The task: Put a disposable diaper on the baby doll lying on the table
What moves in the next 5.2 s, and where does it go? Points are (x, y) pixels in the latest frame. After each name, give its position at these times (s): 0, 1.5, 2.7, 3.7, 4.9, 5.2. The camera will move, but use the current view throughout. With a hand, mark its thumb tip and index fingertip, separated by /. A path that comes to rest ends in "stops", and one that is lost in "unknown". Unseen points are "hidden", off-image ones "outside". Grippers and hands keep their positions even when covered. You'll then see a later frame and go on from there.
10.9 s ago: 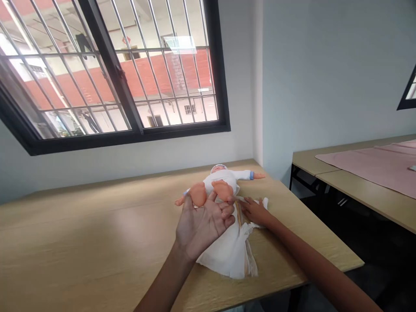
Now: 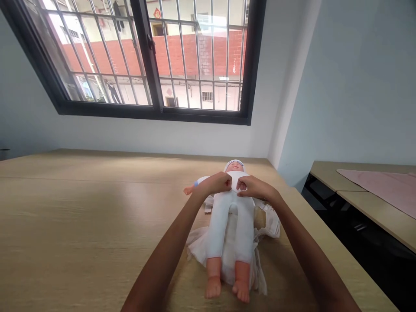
left hand: (227, 189)/(226, 191) (225, 176)/(223, 177) (213, 196)/(212, 192) unknown
right hand: (241, 195)/(239, 190) (244, 174)/(243, 176) (251, 188)/(252, 191) (255, 183)/(254, 183) (249, 189)/(246, 184) (246, 188)/(244, 184)

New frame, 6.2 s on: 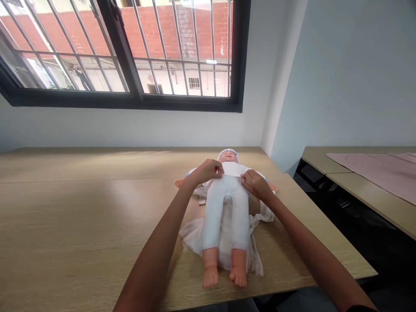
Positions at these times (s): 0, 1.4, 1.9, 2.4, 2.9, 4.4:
left hand: (219, 175)/(222, 176) (227, 173)/(227, 170) (225, 176)/(225, 175) (221, 178)/(220, 177) (221, 174)/(223, 176) (215, 173)/(209, 177)
right hand: (244, 179)/(242, 181) (241, 174)/(237, 171) (239, 176)/(235, 170) (240, 177)/(239, 179) (240, 175)/(236, 175) (233, 180)/(232, 169)

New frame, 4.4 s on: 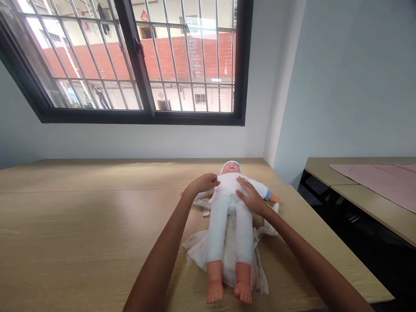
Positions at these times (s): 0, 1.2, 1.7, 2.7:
left hand: (219, 185)/(214, 188) (230, 171)/(233, 169) (245, 190)/(245, 181) (253, 193)/(254, 190)
right hand: (237, 192)/(235, 181) (264, 176)/(262, 184) (260, 188)/(258, 188) (259, 189)/(259, 190)

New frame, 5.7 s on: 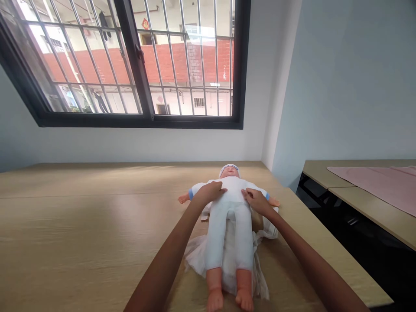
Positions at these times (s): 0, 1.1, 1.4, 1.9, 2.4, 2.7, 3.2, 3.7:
left hand: (226, 189)/(221, 192) (264, 202)/(269, 207) (235, 177)/(236, 169) (243, 188)/(240, 177) (242, 186)/(238, 172) (239, 184)/(236, 170) (237, 188)/(235, 180) (224, 185)/(219, 189)

